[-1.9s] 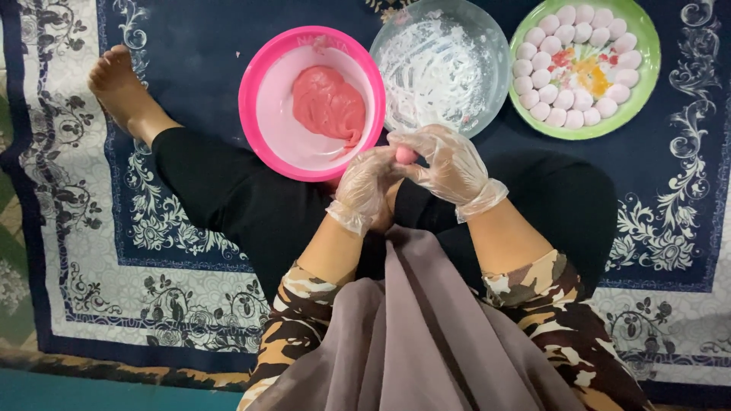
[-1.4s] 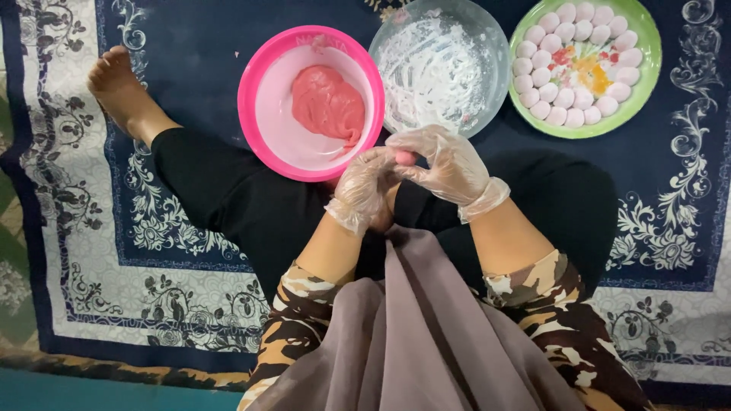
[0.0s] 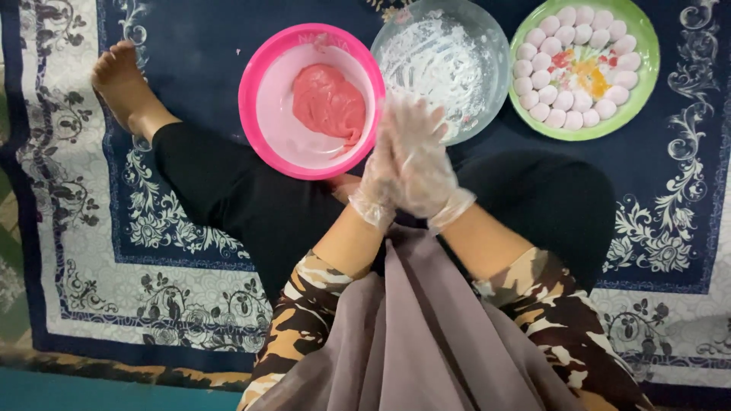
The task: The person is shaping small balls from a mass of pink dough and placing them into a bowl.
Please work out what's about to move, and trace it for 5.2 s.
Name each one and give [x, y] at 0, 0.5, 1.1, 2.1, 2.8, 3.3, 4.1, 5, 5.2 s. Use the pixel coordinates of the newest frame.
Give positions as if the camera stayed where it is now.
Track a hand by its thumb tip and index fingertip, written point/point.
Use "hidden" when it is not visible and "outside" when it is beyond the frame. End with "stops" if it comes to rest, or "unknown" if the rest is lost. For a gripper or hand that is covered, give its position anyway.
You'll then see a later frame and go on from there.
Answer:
left hand: [381, 127]/[397, 96] [342, 117]/[393, 90] [336, 118]/[373, 92] [332, 123]/[374, 95] [370, 177]/[374, 134] [315, 130]/[362, 101] [382, 142]/[393, 121] [365, 200]/[347, 149] [410, 166]/[404, 152]
right hand: [394, 149]/[421, 94] [370, 160]/[370, 86] [359, 174]/[370, 108] [349, 216]/[360, 132] [377, 209]/[376, 130] [347, 232]/[336, 160] [381, 164]/[380, 108] [367, 202]/[360, 129] [371, 198]/[368, 124]

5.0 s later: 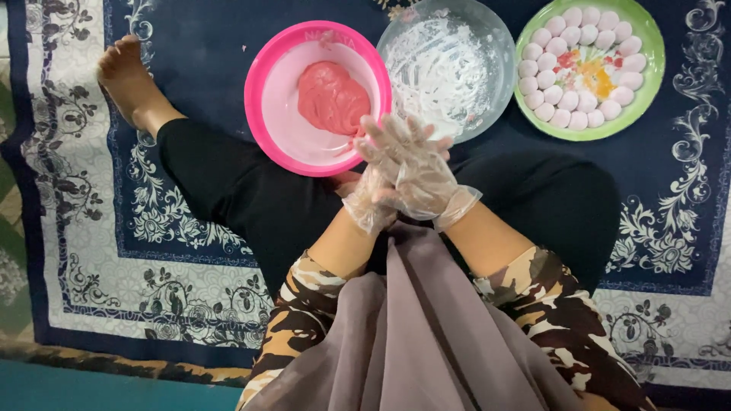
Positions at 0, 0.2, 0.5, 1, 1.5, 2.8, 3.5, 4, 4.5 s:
small pink dough ball: hidden hidden [383, 157] hidden hidden [417, 103] [434, 90] [424, 90] [423, 87]
left hand: [370, 189]/[352, 139] [416, 156]/[410, 142] [345, 116]/[380, 110] [357, 189]/[354, 135] [374, 127]/[397, 117] [328, 115]/[347, 100] stops
right hand: [372, 191]/[367, 118] [377, 188]/[374, 114] [369, 203]/[372, 121] [359, 204]/[356, 130] [378, 160]/[373, 132] [426, 103]/[421, 75] [453, 102]/[451, 87] [436, 101]/[434, 96] [430, 90]/[418, 79]

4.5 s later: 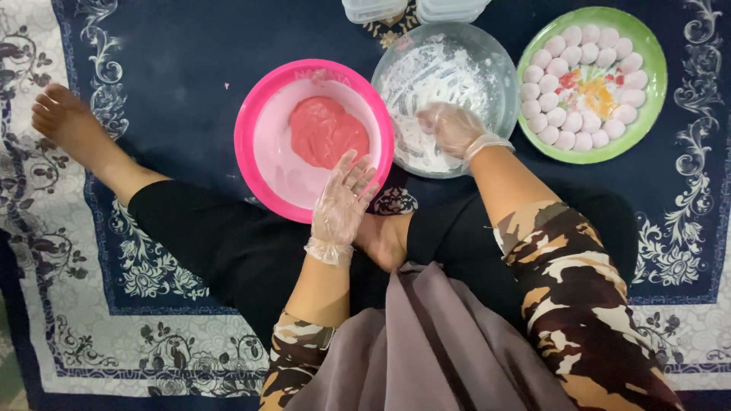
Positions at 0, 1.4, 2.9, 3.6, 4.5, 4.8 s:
small pink dough ball: [426, 121] [428, 120] [463, 88] [434, 114] [461, 99] [456, 104]
left hand: [336, 173]/[351, 152] [338, 173]/[351, 152] [336, 171]/[349, 150] [337, 171]/[350, 150] [351, 168]/[362, 150] [356, 170]/[365, 151]
right hand: [435, 124]/[420, 113] [428, 121]/[426, 118] [447, 103]/[446, 98] [436, 120]/[429, 111] [456, 103]/[460, 97] [452, 111]/[448, 107]

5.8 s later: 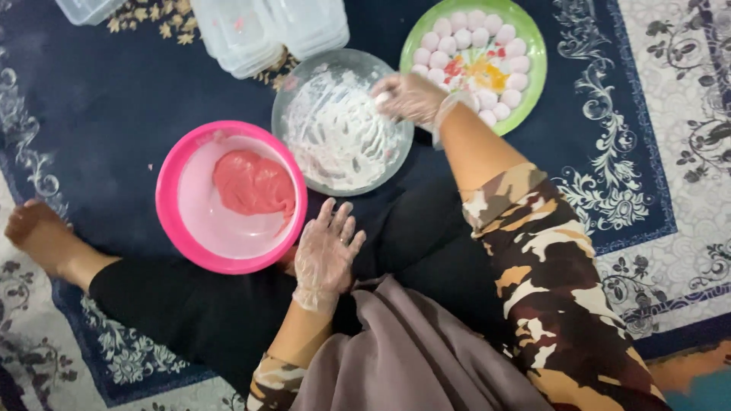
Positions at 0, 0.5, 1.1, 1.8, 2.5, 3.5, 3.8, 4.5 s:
small pink dough ball: [383, 99] [505, 46] [497, 41] [500, 37] [459, 44] stops
left hand: [313, 223]/[328, 202] [344, 200]/[361, 184] [346, 192]/[360, 180] [348, 191]/[362, 179] [255, 236]/[264, 209] [205, 236]/[205, 225] [204, 235]/[203, 225] [199, 238]/[201, 228]
right hand: [378, 111]/[373, 97] [508, 50]/[514, 34] [519, 40]/[517, 37] [519, 41]/[512, 34] [355, 147]/[347, 140] [264, 207]/[273, 212] [279, 205]/[284, 202] [269, 222]/[268, 226]

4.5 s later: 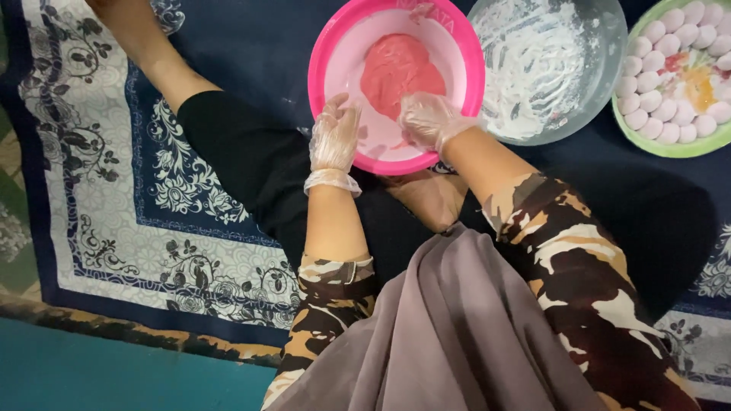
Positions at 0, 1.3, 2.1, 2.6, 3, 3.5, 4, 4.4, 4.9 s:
right hand: [408, 129]/[406, 132] [402, 150]/[404, 147] [397, 150]/[402, 151] [390, 161]/[416, 151] [400, 158]/[409, 148] [399, 147]/[414, 142] [408, 128]/[421, 122] [414, 115]/[409, 112] [396, 117]/[400, 111]

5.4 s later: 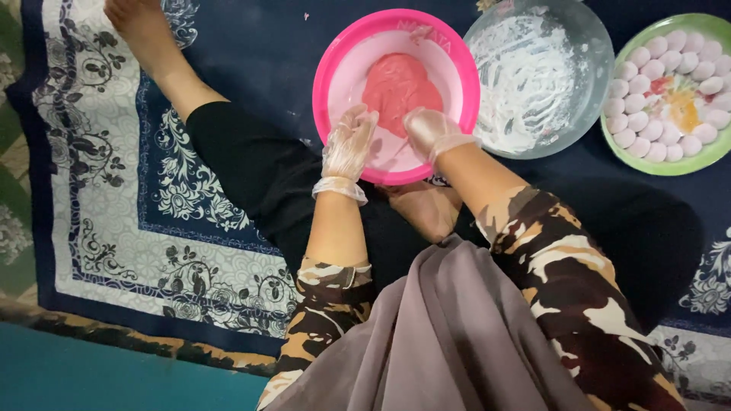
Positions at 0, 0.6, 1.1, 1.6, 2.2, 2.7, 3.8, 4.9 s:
small piece of pink dough: hidden [407, 128] [405, 120] [407, 125] [400, 126] [397, 127] [421, 115] [407, 121]
left hand: [376, 115]/[365, 108] [409, 134]/[408, 117] [409, 124]/[397, 106] [407, 121]/[402, 116] [413, 123]/[404, 119] [410, 125]/[404, 123] [425, 120]/[418, 104] [406, 118]/[395, 110]
right hand: [421, 137]/[419, 134] [420, 121]/[408, 111] [412, 134]/[416, 132] [399, 142]/[409, 124] [408, 132]/[419, 124] [415, 123]/[422, 120] [426, 113]/[422, 99] [417, 122]/[406, 110]

